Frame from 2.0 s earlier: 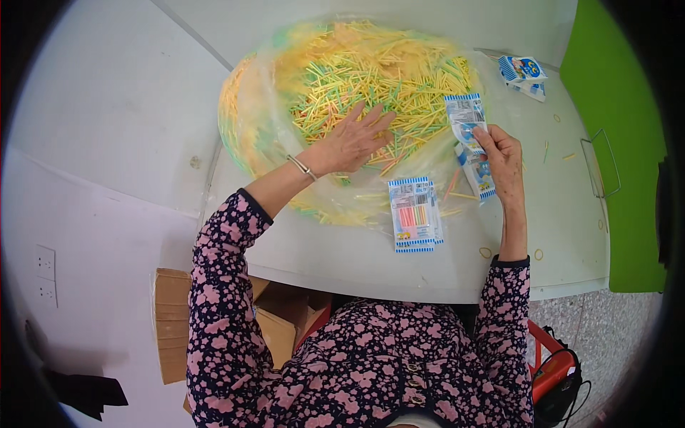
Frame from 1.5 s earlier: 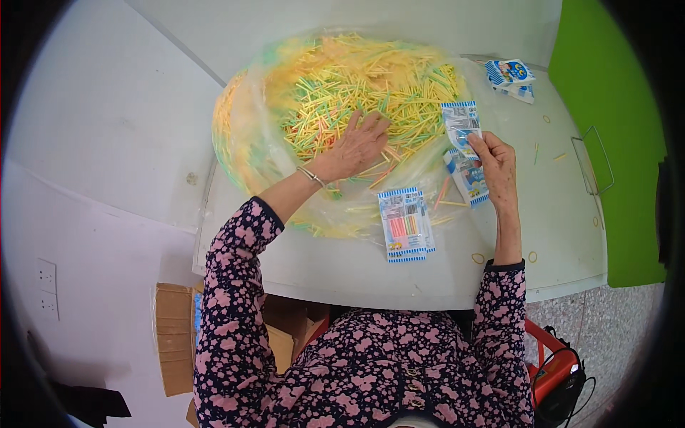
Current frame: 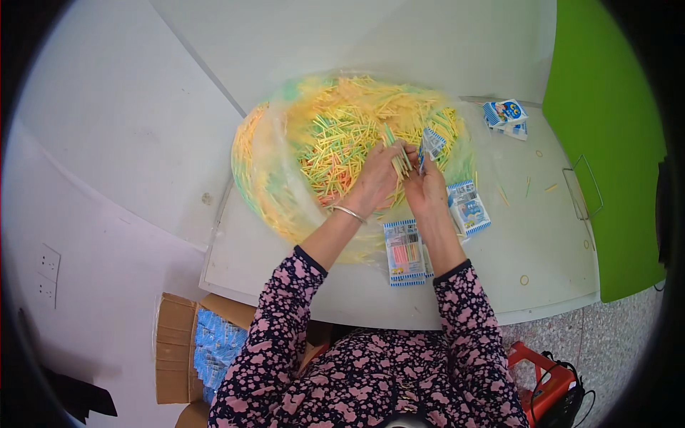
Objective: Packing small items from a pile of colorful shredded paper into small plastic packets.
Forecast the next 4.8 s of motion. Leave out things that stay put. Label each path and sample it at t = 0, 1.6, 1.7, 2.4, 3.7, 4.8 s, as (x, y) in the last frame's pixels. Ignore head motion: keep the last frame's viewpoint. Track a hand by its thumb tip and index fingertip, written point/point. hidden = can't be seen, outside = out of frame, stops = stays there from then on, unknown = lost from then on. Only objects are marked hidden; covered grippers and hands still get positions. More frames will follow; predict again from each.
blue and white plastic packet: (430, 148) (420, 204) (420, 205) (412, 201) (395, 269) (395, 269)
blue and white plastic packet: hidden hidden hidden hidden (462, 207) (459, 193)
bunch of colorful sticks: (397, 153) (400, 167) (399, 168) (412, 210) hidden hidden
left hand: (400, 144)/(406, 144) (416, 169)/(425, 168) (415, 170)/(423, 165) (416, 196)/(416, 176) (428, 202)/(425, 185) (455, 183)/(448, 182)
right hand: (427, 152)/(417, 149) (425, 203)/(421, 204) (425, 203)/(420, 205) (415, 211)/(410, 209) (466, 202)/(479, 201) (468, 189)/(472, 194)

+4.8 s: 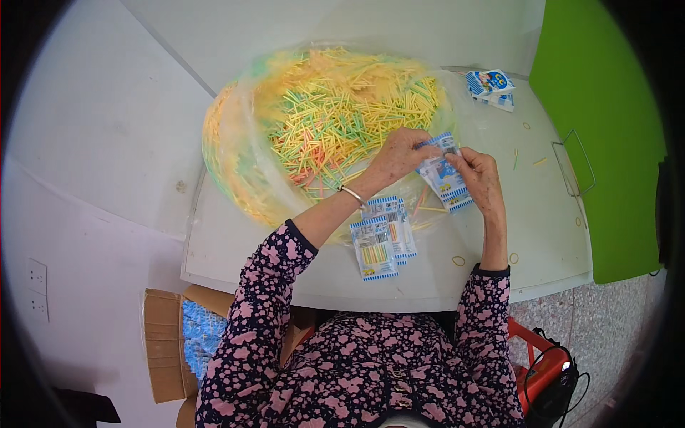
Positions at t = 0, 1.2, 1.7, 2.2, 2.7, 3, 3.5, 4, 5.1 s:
blue and white plastic packet: (441, 166) (420, 178) (436, 148) (432, 151) (428, 138) (385, 89) (354, 102) (382, 94) (391, 154)
bunch of colorful sticks: hidden hidden hidden hidden (343, 124) (346, 143) (355, 150) (350, 147) (353, 111)
left hand: (435, 155)/(428, 155) (410, 165)/(400, 166) (362, 171)/(352, 149) (349, 147)/(346, 131) (347, 136)/(339, 130) (351, 136)/(356, 139) (364, 135)/(370, 139) (355, 129)/(361, 138) (350, 89)/(366, 100)
right hand: (451, 161)/(454, 167) (420, 171)/(425, 180) (441, 152)/(437, 161) (438, 154)/(432, 161) (432, 141)/(423, 145) (384, 94)/(375, 95) (352, 99)/(346, 106) (384, 98)/(379, 97) (395, 157)/(391, 160)

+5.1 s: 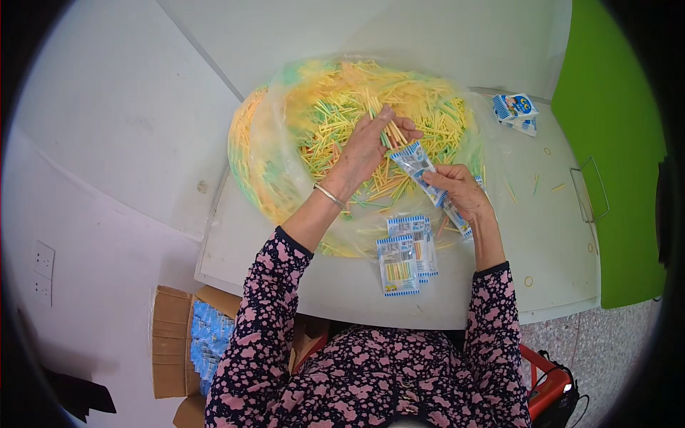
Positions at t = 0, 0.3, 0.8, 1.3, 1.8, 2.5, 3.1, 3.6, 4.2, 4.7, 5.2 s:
blue and white plastic packet: (421, 173) (420, 179) (423, 175) (416, 170) (418, 165) (419, 171) (414, 215) (394, 250) stops
blue and white plastic packet: hidden hidden hidden hidden hidden hidden (464, 206) (464, 206) (470, 199) (455, 187) (430, 186)
bunch of colorful sticks: (387, 128) (391, 132) (394, 130) (398, 137) (418, 166) (417, 181) (414, 226) hidden hidden hidden hidden
left hand: (387, 106)/(401, 118) (400, 113)/(409, 127) (405, 127)/(416, 140) (385, 119)/(394, 117) (404, 126)/(407, 120) (421, 159)/(419, 137) (422, 207)/(421, 182) (413, 216)/(414, 192) (457, 184)/(451, 165) (450, 176)/(450, 173) (423, 168)/(421, 166)
right hand: (425, 176)/(420, 179) (425, 182)/(420, 184) (425, 180)/(418, 183) (422, 173)/(416, 177) (424, 168)/(417, 167) (422, 179)/(415, 179) (465, 194)/(469, 184) (466, 201)/(474, 196) (477, 193)/(479, 187) (461, 188)/(463, 186) (438, 179)/(442, 184)

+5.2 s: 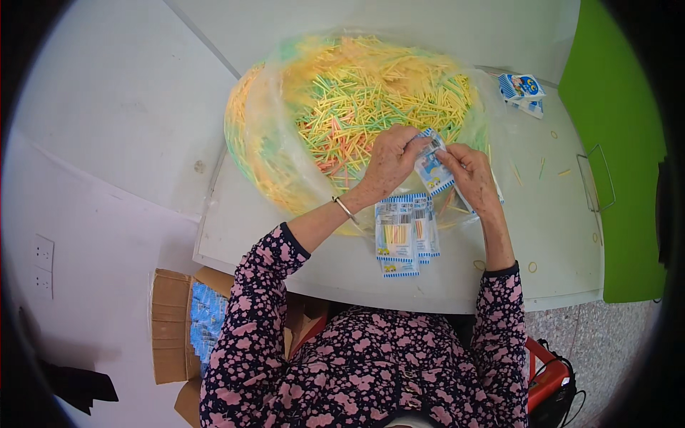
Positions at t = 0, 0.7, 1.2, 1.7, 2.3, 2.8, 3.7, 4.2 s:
blue and white plastic packet: (432, 163) (468, 142) (461, 142) (446, 101) (424, 101) (425, 105) (428, 145) (426, 146)
bunch of colorful sticks: hidden hidden hidden (386, 100) (401, 112) (368, 90) (395, 90) (396, 101)
left hand: (425, 145)/(423, 142) (388, 135)/(383, 110) (389, 123)/(385, 110) (382, 82)/(391, 89) (395, 93)/(405, 102) (374, 77)/(385, 85) (400, 71)/(421, 91) (407, 96)/(429, 114)
right hand: (440, 156)/(444, 161) (478, 142)/(472, 151) (472, 144)/(468, 154) (442, 108)/(431, 109) (420, 105)/(412, 98) (434, 108)/(429, 109) (434, 147)/(427, 148) (433, 145)/(424, 146)

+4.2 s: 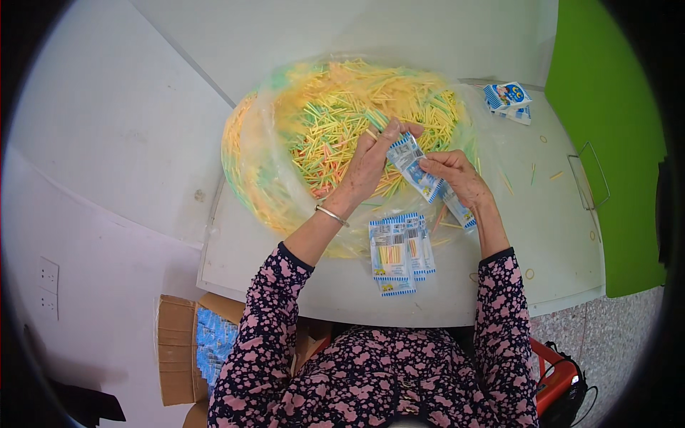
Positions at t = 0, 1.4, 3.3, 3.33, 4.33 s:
blue and white plastic packet: (415, 167) (400, 143) (390, 239) stops
blue and white plastic packet: hidden hidden (465, 191) (465, 191) (460, 169)
bunch of colorful sticks: (382, 125) (400, 151) hidden hidden hidden
left hand: (392, 120)/(415, 135) (399, 133)/(399, 112) (445, 179)/(439, 160) (446, 177)/(440, 160) (450, 153)/(448, 147)
right hand: (422, 165)/(414, 166) (412, 148)/(402, 144) (474, 186)/(478, 180) (475, 185)/(479, 180) (467, 166)/(467, 162)

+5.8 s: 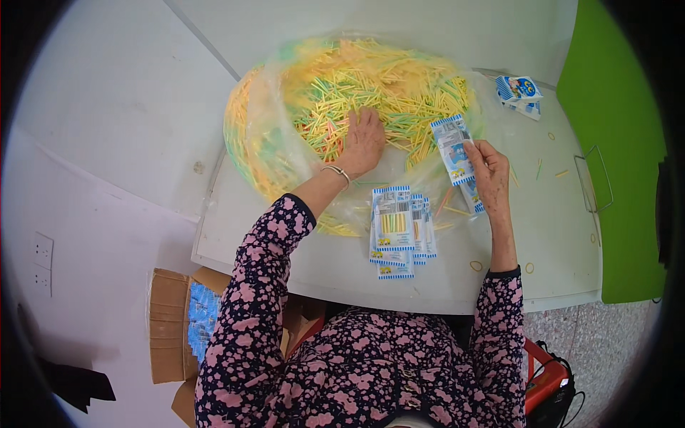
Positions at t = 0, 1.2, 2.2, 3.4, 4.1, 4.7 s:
blue and white plastic packet: (455, 149) (409, 109) (417, 145) (407, 149) (423, 149) (411, 162)
bunch of colorful sticks: hidden (370, 110) (387, 104) (407, 160) (423, 159) (411, 171)
left hand: (375, 140)/(371, 130) (379, 101)/(386, 106) (397, 100)/(414, 111) (415, 143)/(416, 127) (361, 157)/(368, 152) (398, 113)/(397, 104)
right hand: (467, 146)/(462, 151) (421, 110)/(416, 107) (422, 144)/(413, 143) (407, 164)/(403, 165) (429, 158)/(421, 160) (418, 172)/(411, 180)

